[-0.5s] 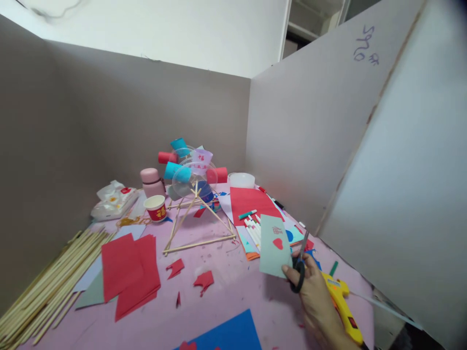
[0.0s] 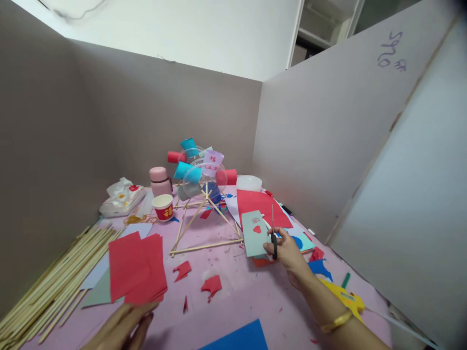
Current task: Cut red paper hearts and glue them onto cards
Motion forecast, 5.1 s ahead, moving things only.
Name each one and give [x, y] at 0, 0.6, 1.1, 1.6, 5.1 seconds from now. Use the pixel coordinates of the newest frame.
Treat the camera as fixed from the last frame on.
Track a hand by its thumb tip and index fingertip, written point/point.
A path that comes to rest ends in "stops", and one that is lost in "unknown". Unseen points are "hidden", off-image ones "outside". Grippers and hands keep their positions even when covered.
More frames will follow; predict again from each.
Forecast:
gray-green card with red heart and character: [255, 233] [231, 287] [160, 273] [142, 264] [142, 264]
black-handled scissors: [274, 233] [260, 276] [233, 285] [246, 271] [227, 311]
red paper heart: outside outside outside outside [211, 311]
right hand: [262, 244]/[269, 234] [259, 308]/[256, 286] [217, 312]/[224, 290] [234, 282]/[241, 272] [225, 346]/[219, 312]

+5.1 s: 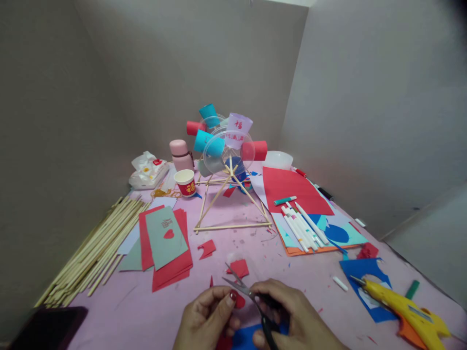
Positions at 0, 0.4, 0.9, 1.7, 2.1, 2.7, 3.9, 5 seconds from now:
black-handled scissors: [256, 302] [253, 305] [254, 307] [254, 307] [255, 307] [255, 308] [254, 309] [263, 284]
red paper heart: [238, 300] [237, 303] [238, 305] [237, 306] [238, 307] [238, 308] [237, 306] [213, 273]
left hand: [241, 295]/[238, 303] [238, 294]/[239, 298] [240, 297]/[240, 307] [238, 294]/[238, 308] [238, 293]/[238, 311] [239, 297]/[241, 305] [239, 295]/[239, 308] outside/[227, 349]
right hand: [255, 344]/[246, 301] [258, 348]/[246, 311] [257, 348]/[247, 315] [262, 347]/[248, 314] [258, 349]/[247, 316] [258, 346]/[251, 321] outside/[251, 327] [260, 311]/[253, 281]

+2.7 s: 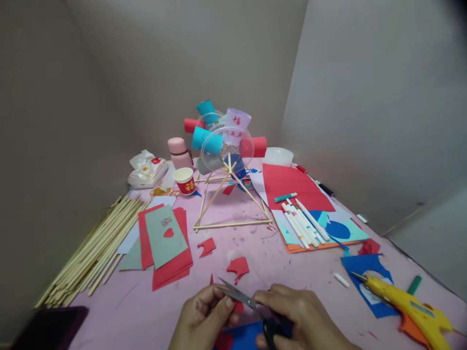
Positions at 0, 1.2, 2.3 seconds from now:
black-handled scissors: [255, 306] [254, 307] [264, 282]
red paper heart: [238, 306] [237, 304] [213, 272]
left hand: [239, 296]/[241, 303] [239, 294]/[239, 306] outside/[228, 347]
right hand: [259, 344]/[251, 319] outside/[252, 325] [261, 308]/[254, 279]

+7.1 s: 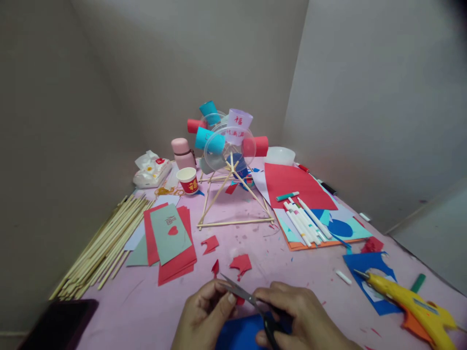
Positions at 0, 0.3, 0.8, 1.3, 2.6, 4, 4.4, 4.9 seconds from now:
black-handled scissors: [255, 303] [256, 304] [256, 311] [257, 302] [258, 304] [289, 246] stops
red paper heart: [239, 299] [240, 301] [237, 295] [239, 299] [241, 301] [203, 264] [205, 263] [201, 264]
left hand: [238, 292]/[241, 298] [239, 292]/[241, 302] [239, 293]/[239, 303] [238, 290]/[240, 299] [240, 294]/[240, 307] [207, 262]/[202, 253] [203, 260]/[202, 249] [205, 266]/[203, 252]
right hand: [258, 344]/[253, 320] [257, 346]/[255, 323] [252, 349]/[251, 329] [259, 341]/[250, 309] [260, 342]/[256, 320] [294, 253]/[289, 229] [295, 247]/[293, 224] [293, 242]/[291, 229]

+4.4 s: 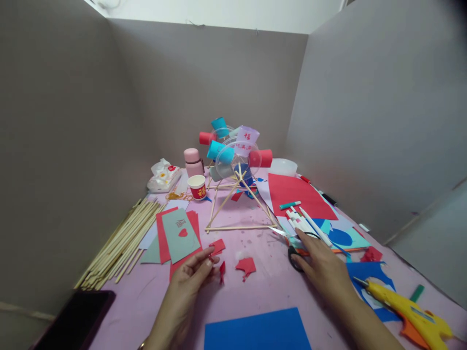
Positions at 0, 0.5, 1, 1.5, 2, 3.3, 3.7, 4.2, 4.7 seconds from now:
red paper heart: [223, 267] [223, 267] [223, 267] [223, 267] [223, 267] [223, 267] [223, 267] [222, 261] [241, 280]
red paper heart: [215, 261] [208, 263] [212, 264] [232, 280] [238, 274] [236, 286] [236, 303] [239, 311] [239, 311]
left hand: [214, 257]/[211, 248] [215, 262]/[212, 251] [218, 262]/[218, 251] [238, 279]/[238, 269] [243, 280]/[240, 269] [236, 275]/[234, 268] [215, 260]/[213, 253] [220, 267]/[222, 267] [237, 280]/[238, 289]
right hand: [297, 252]/[296, 231] [296, 247]/[294, 236] [275, 250]/[271, 248] [238, 292]/[238, 287] [241, 288]/[240, 285] [240, 284]/[244, 292] [242, 301]/[242, 308] [243, 296]/[237, 300] [240, 281]/[241, 302]

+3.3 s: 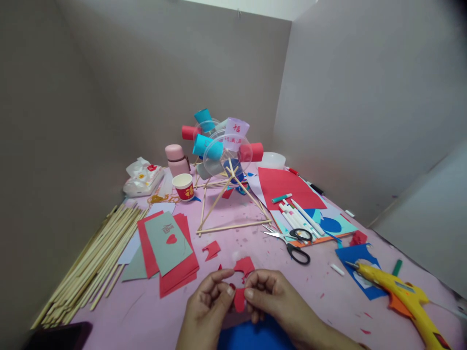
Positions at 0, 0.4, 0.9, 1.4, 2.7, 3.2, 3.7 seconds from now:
red paper heart: [220, 268] [220, 268] [218, 266] [241, 286] [251, 310] stops
red paper heart: [239, 299] [239, 315] [244, 323] stops
small folded red paper piece: [220, 287] [220, 287] [220, 287] hidden [222, 279] [244, 288] [245, 294]
left hand: [236, 282]/[232, 273] [210, 268]/[208, 259] [217, 275]/[219, 273] [237, 287]/[239, 295] [226, 281]/[225, 283] [247, 288]/[241, 306] [251, 294]/[246, 312]
right hand: [242, 292]/[246, 298] [244, 307]/[245, 314] [244, 302]/[238, 307] [242, 288]/[244, 309] [252, 298]/[246, 298] [243, 296]/[243, 297] [246, 291]/[247, 300]

